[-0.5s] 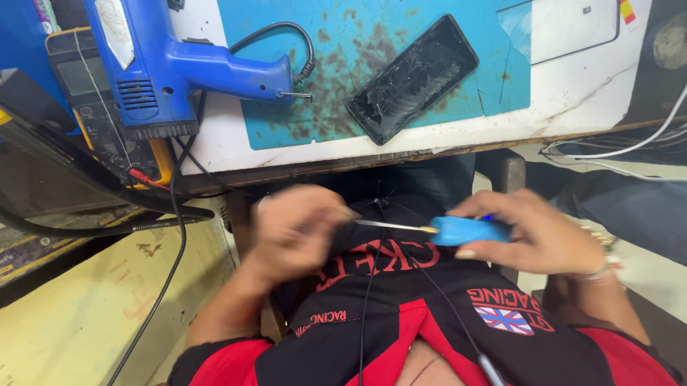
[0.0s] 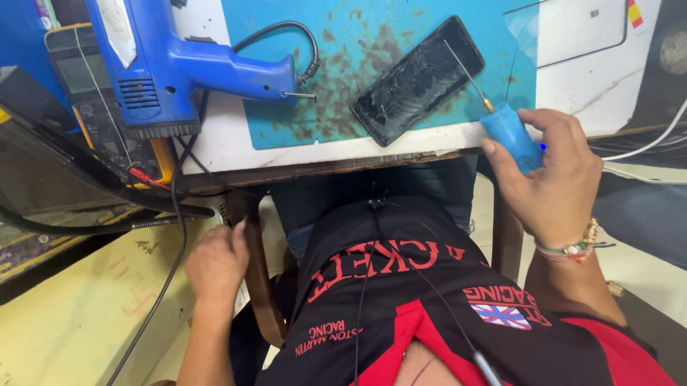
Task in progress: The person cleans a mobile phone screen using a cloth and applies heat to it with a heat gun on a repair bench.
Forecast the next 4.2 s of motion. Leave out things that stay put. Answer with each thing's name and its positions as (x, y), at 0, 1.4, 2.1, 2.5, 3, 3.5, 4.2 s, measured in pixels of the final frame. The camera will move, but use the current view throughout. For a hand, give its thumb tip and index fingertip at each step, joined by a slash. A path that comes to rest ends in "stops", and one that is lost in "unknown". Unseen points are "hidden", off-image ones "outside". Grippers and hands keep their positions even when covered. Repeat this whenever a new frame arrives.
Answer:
blue rotary glue remover tool with metal rod: (509, 135) (456, 150) (434, 159) (446, 155) (432, 158) (429, 163) (445, 179)
left hand: (240, 224)/(232, 238) (393, 146)/(342, 87) (391, 145)/(339, 87) (392, 140)/(330, 84) (388, 143)/(328, 87) stops
right hand: (490, 145)/(525, 124) (441, 159)/(468, 134) (423, 171)/(445, 146) (433, 165)/(459, 140) (422, 169)/(443, 143) (421, 175)/(439, 150) (434, 192)/(453, 162)

